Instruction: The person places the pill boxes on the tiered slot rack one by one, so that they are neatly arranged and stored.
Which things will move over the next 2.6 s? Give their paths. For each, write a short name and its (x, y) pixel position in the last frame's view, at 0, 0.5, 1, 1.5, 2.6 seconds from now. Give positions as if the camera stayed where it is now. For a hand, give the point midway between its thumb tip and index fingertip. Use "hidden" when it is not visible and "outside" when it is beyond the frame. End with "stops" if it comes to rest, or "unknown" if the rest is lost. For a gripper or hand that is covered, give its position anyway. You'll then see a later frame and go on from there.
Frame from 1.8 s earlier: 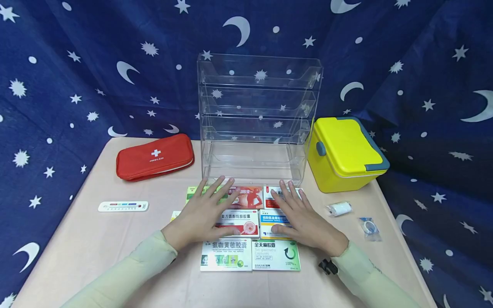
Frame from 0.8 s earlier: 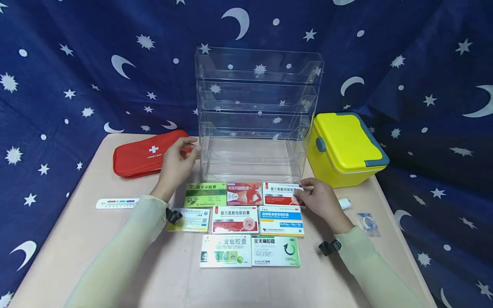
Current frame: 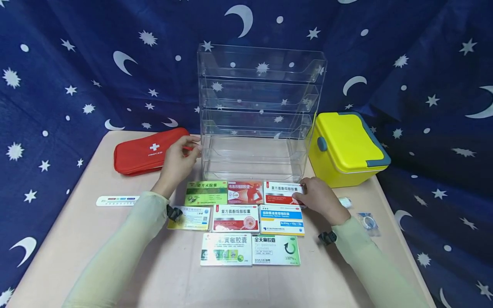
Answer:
white and red pill box: (283, 192) (285, 195) (286, 191) (287, 194) (243, 40)
right hand: (302, 192) (304, 194) (307, 191) (309, 195) (273, 27)

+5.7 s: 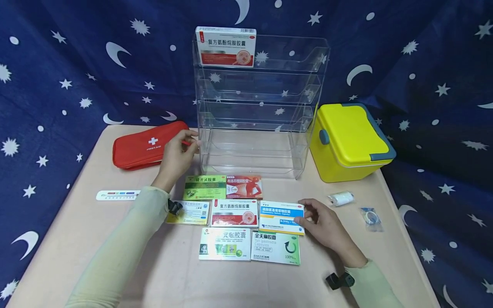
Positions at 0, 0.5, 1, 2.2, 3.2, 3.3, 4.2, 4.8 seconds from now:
blue and white pill box: (282, 217) (283, 215) (284, 212) (299, 77) (290, 36) (289, 40) (292, 49) (293, 49)
right hand: (303, 212) (305, 210) (307, 210) (337, 65) (323, 10) (322, 15) (329, 27) (299, 200)

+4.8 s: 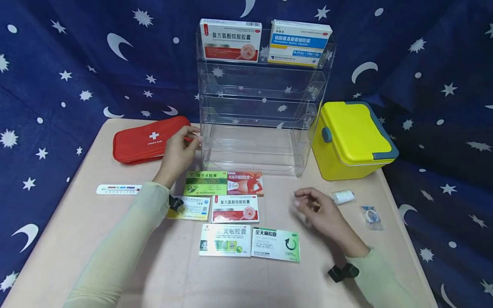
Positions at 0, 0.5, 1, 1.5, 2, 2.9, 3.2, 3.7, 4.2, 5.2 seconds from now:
white pill box with green arrow: (276, 244) (276, 244) (278, 240) (280, 241) (274, 232) (238, 61) (234, 62) (229, 75) stops
right hand: (302, 198) (296, 240) (298, 239) (301, 238) (299, 224) (266, 50) (259, 52) (250, 65) (252, 69) (256, 147)

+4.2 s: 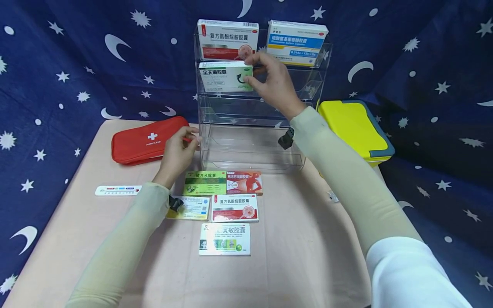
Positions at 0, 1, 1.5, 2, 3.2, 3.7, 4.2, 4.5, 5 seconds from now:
silvery pill box with green pictures: (225, 240) (225, 240) (225, 240) (225, 247) (227, 239) (226, 245) (270, 137) (297, 68) (288, 68)
right hand: (249, 69) (255, 146) (249, 233) (249, 241) (248, 233) (250, 240) (303, 134) (331, 57) (318, 48)

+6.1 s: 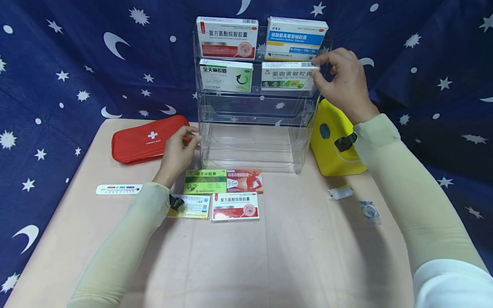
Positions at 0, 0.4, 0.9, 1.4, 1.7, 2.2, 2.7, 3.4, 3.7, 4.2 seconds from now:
white and red pill box: (235, 207) (235, 207) (235, 207) (235, 207) (235, 207) (235, 214) (237, 208) (237, 214) (239, 194) (232, 87)
right hand: (321, 63) (323, 62) (299, 114) (259, 200) (257, 201) (257, 210) (260, 204) (262, 212) (264, 188) (260, 84)

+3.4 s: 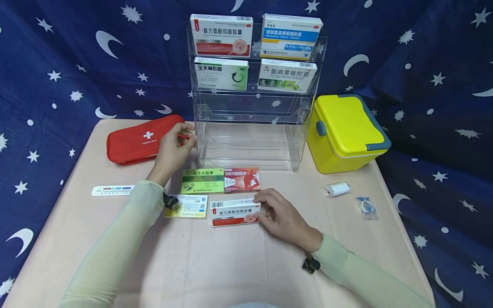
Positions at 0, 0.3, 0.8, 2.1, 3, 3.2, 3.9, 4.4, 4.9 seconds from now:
white and red pill box: (235, 212) (236, 192) (227, 86) (222, 104) stops
right hand: (259, 210) (261, 186) (255, 82) (246, 98) (250, 179) (251, 191) (264, 178) stops

